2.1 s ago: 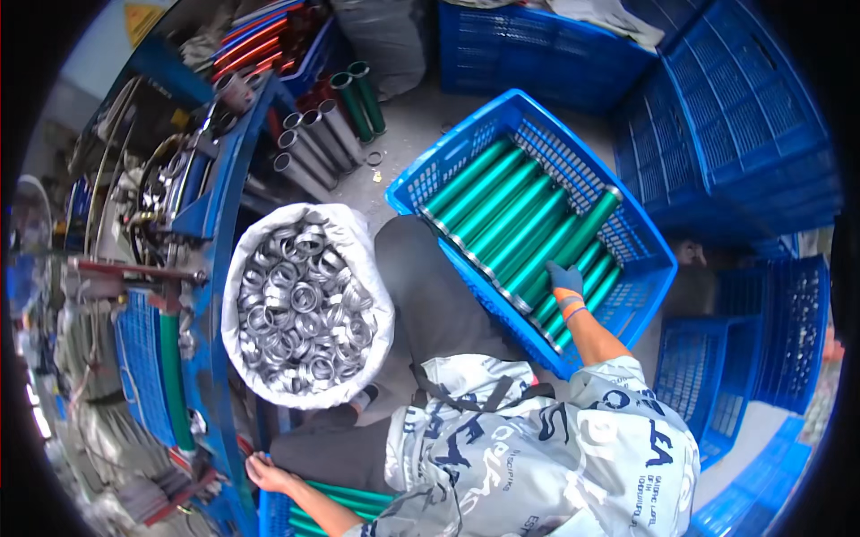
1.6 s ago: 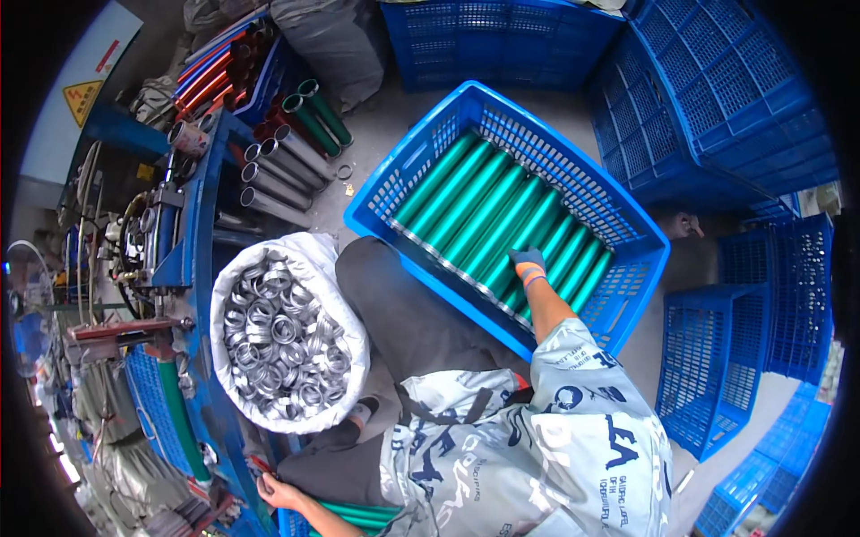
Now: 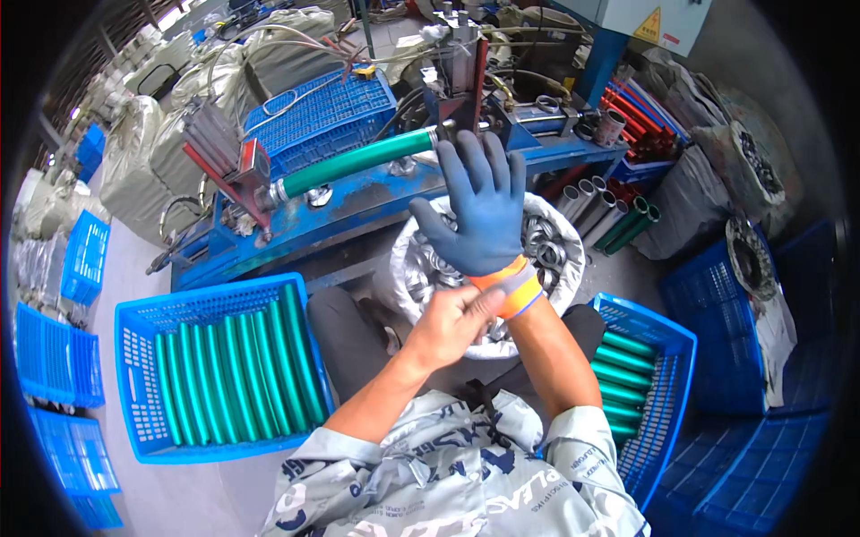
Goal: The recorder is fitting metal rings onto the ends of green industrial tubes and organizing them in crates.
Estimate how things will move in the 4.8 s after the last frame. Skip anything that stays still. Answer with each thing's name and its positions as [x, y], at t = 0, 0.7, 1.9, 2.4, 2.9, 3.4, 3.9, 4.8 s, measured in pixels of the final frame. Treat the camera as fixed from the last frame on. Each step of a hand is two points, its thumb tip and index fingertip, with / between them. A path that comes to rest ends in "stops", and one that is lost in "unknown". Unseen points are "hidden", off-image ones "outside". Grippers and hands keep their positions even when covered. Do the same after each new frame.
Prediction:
green tube: hidden hidden [330, 291] [370, 316] [375, 328] [375, 332] [289, 279] [354, 313]
silver metal ring: hidden hidden [462, 283] [478, 306] [475, 300] [469, 299] [204, 191] [239, 332]
left hand: [499, 299]/[490, 317] [490, 342]/[474, 352] [321, 339]/[306, 308] [349, 342]/[354, 303] [352, 353]/[361, 312] [360, 353]/[367, 315] [335, 310]/[319, 282] [332, 316]/[341, 302]
right hand: [416, 210]/[440, 145] [406, 243]/[401, 199] [491, 278]/[466, 262] [470, 336]/[475, 267] [467, 314]/[467, 271] [460, 311]/[465, 271] [500, 306]/[500, 293] [467, 304]/[466, 271]

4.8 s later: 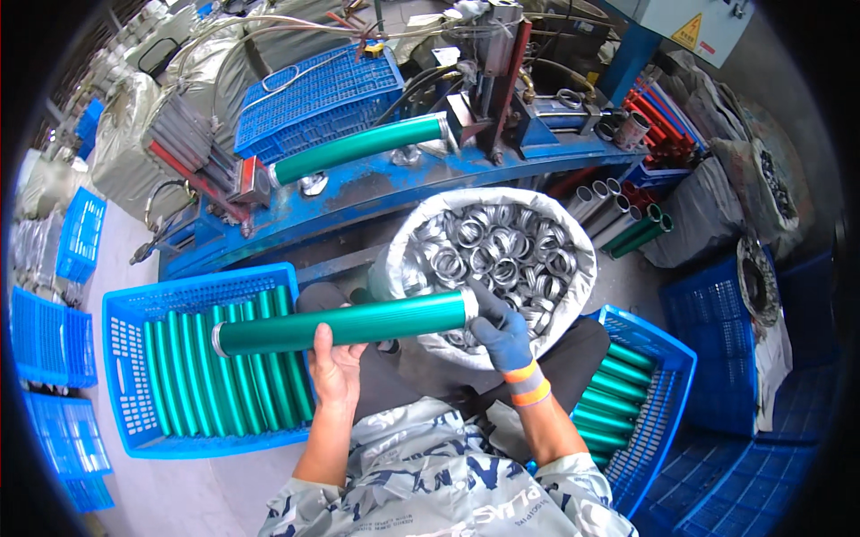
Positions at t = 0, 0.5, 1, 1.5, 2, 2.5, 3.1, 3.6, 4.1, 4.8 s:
green tube: [357, 145] [357, 145] [348, 133] [660, 200] [672, 268] [664, 292] [601, 478] [581, 455] hidden hidden
green tube: [344, 325] [287, 311] [286, 288] [366, 149] [354, 144] [353, 144] [348, 136] [361, 143] stops
silver metal ring: [219, 340] [192, 350] [197, 322] [256, 171] [263, 174] [263, 175] hidden hidden hidden [275, 173]
silver metal ring: [470, 307] [367, 263] [358, 240] [476, 127] [444, 115] [439, 118] hidden hidden hidden [447, 127]
left hand: [320, 325]/[331, 308] [255, 323]/[280, 304] [254, 303]/[276, 291] [347, 149]/[356, 152] [343, 136]/[353, 150] [343, 135]/[359, 148] [340, 130]/[357, 153] [301, 225]/[300, 228] [303, 371]/[281, 383] [256, 315]/[231, 301]
right hand: [472, 322]/[472, 281] [406, 202]/[406, 177] [398, 143]/[393, 109] [610, 261]/[610, 239] [636, 327]/[623, 305] [634, 344]/[632, 327] [588, 468]/[584, 478] [582, 446]/[581, 460] [649, 370]/[661, 371] [511, 346]/[514, 333]

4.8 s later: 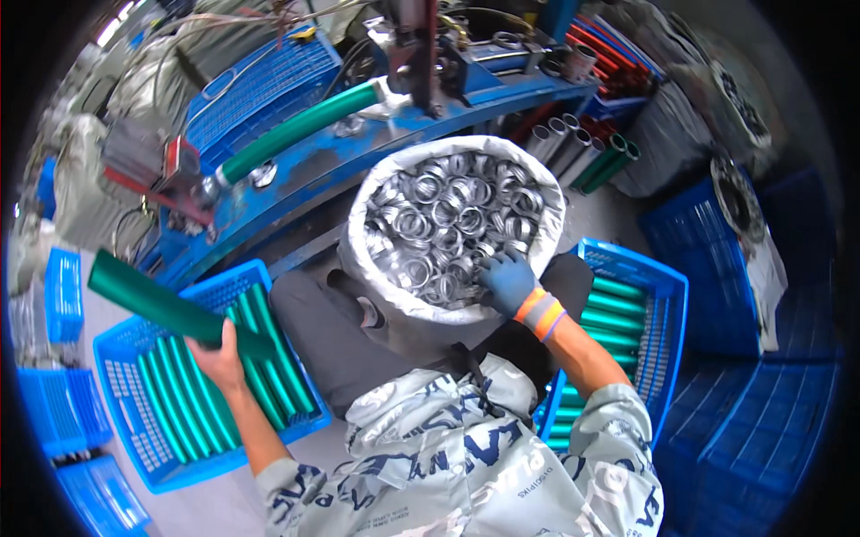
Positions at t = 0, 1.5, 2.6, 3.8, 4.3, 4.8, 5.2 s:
green tube: [184, 317] [326, 331] [260, 286] [293, 315] [289, 319] [263, 304] [221, 311]
silver metal ring: hidden [428, 270] [228, 194] [171, 358] [170, 364] [190, 362] [165, 382]
silver metal ring: hidden hidden hidden [431, 270] [417, 277] [355, 247] [300, 240]
left hand: [226, 322]/[201, 314] [300, 363]/[294, 323] [315, 347]/[298, 306] [284, 322]/[280, 302] [295, 324]/[286, 304] [249, 314]/[265, 294] [214, 327]/[225, 306]
right hand: [486, 297]/[486, 283] [414, 286]/[416, 229] [460, 292]/[459, 270] [429, 296]/[429, 239] [423, 282]/[413, 242] [390, 170]/[376, 165] [315, 264]/[296, 212]

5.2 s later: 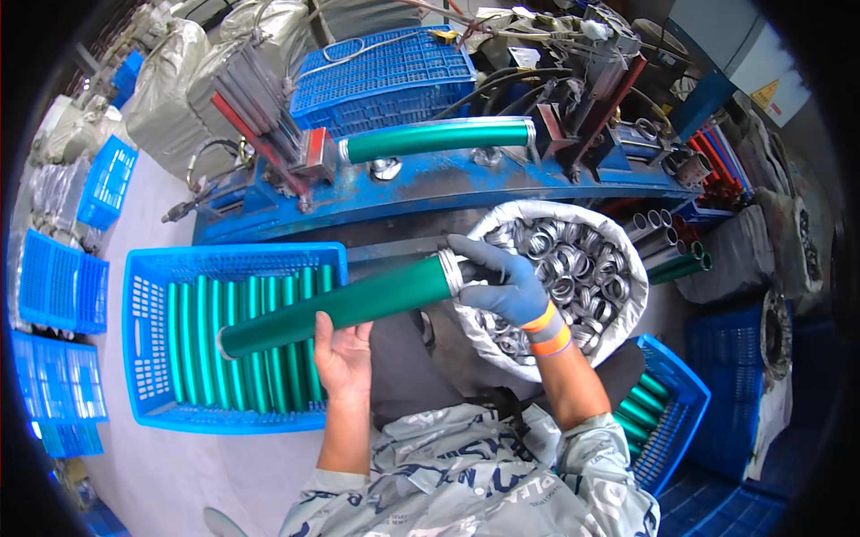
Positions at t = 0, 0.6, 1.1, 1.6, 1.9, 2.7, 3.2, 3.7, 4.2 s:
green tube: [437, 136] [437, 136] [439, 142] [718, 221] [744, 328] [692, 457] [565, 503] [570, 479] hidden
green tube: [339, 307] [343, 296] [342, 287] [452, 153] [438, 139] [445, 139] stops
silver metal ring: [344, 152] [344, 152] [351, 153] [801, 126] [827, 263] [757, 461] [610, 513] hidden hidden
silver metal ring: [529, 133] [529, 133] [569, 208] [608, 312] [630, 393] [624, 446] [525, 492] hidden hidden
silver metal ring: [224, 342] [236, 327] [223, 309] [335, 154] [341, 152] [361, 158] stops
silver metal ring: [450, 271] [460, 268] [480, 262] [596, 155] [553, 134] hidden hidden hidden hidden
left hand: [315, 316]/[334, 298] [321, 302]/[332, 285] [319, 292]/[339, 283] [443, 150]/[441, 151] [439, 129]/[436, 141] [329, 256]/[321, 249] [353, 318]/[338, 322] [335, 337]/[317, 334] [336, 369]/[316, 363]
right hand: [462, 302]/[454, 242] [473, 258]/[464, 219] [491, 158]/[493, 117] [653, 292]/[666, 259] [686, 389]/[682, 346] [649, 452]/[662, 445] [555, 493]/[544, 499] [569, 471]/[572, 484] [593, 340]/[607, 316]

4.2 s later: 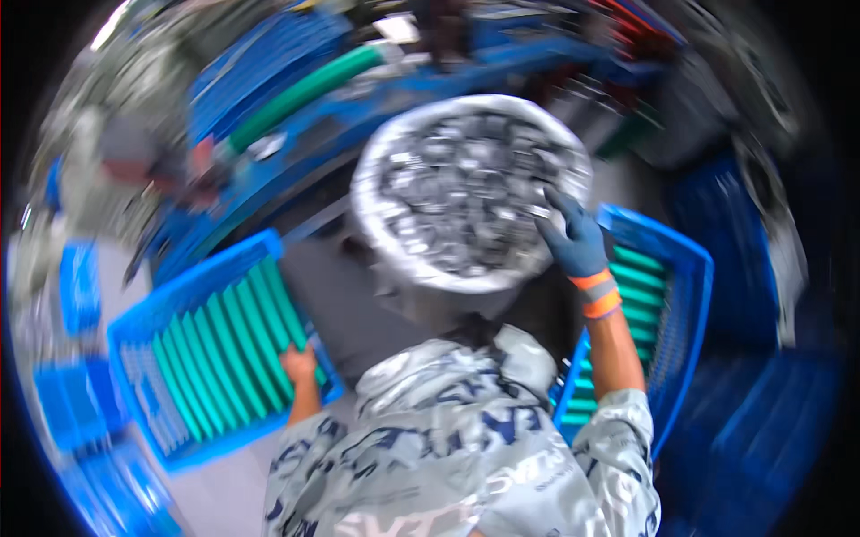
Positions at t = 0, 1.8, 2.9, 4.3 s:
green tube: [286, 329] [316, 283] [348, 267] [306, 274]
silver metal ring: hidden [437, 226] [401, 201] [198, 316]
left hand: [315, 342]/[297, 344] [295, 321]/[287, 277] [345, 319]/[322, 276] [268, 286]/[290, 259]
right hand: [543, 226]/[551, 193] [441, 261]/[442, 187] [478, 219]/[477, 222] [424, 271]/[428, 194]

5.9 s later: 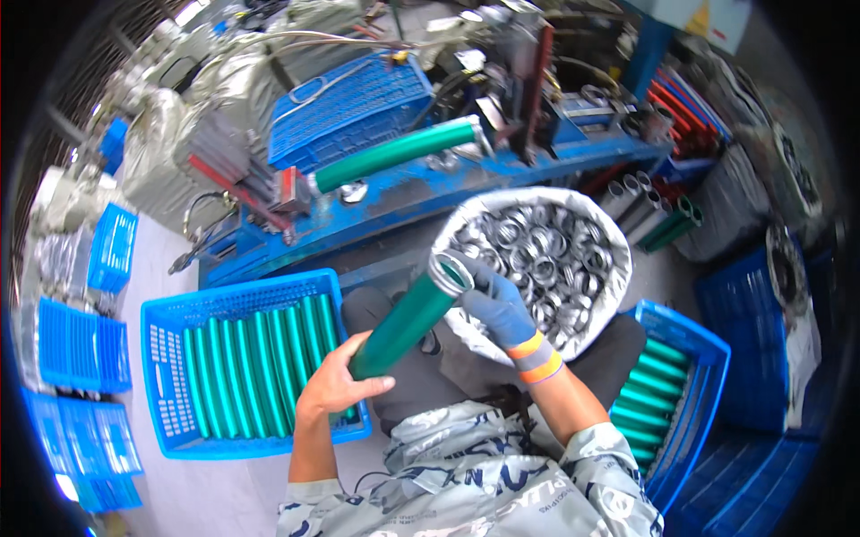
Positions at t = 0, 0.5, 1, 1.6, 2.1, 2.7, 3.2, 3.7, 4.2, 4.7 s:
green tube: [395, 152] [376, 155] [508, 52] [702, 268] [725, 313] [611, 502] [598, 497] hidden hidden hidden
green tube: [399, 329] [264, 313] [365, 242] [391, 158] [383, 157] [400, 152] stops
silver metal ring: [314, 183] [302, 183] [417, 145] [761, 143] [789, 205] [661, 505] hidden hidden hidden hidden
silver metal ring: [477, 129] [463, 128] [519, 217] [590, 371] [629, 401] [559, 495] hidden hidden hidden hidden
silver metal ring: [351, 387] [332, 334] [467, 211] [477, 131] [470, 131] hidden hidden hidden [475, 131] [475, 131]
silver metal ring: [450, 273] [168, 276] [254, 260] [304, 186] [298, 187] hidden hidden hidden [305, 188] [305, 188]
left hand: [395, 385]/[382, 337] [264, 318]/[268, 300] [352, 245]/[357, 236] [382, 148]/[389, 157] [376, 150]/[387, 164] [398, 198]/[401, 195] [390, 255]/[386, 250] [417, 286]/[406, 273] [297, 324]/[277, 321] [283, 372]/[262, 381]
right hand: [461, 295]/[448, 255] [410, 156]/[407, 117] [521, 136]/[531, 105] [674, 337]/[659, 291] [689, 365]/[687, 350] [597, 494]/[599, 495] [592, 487]/[593, 503] [657, 398]/[669, 392] [491, 316]/[499, 282] [476, 277]/[485, 257]

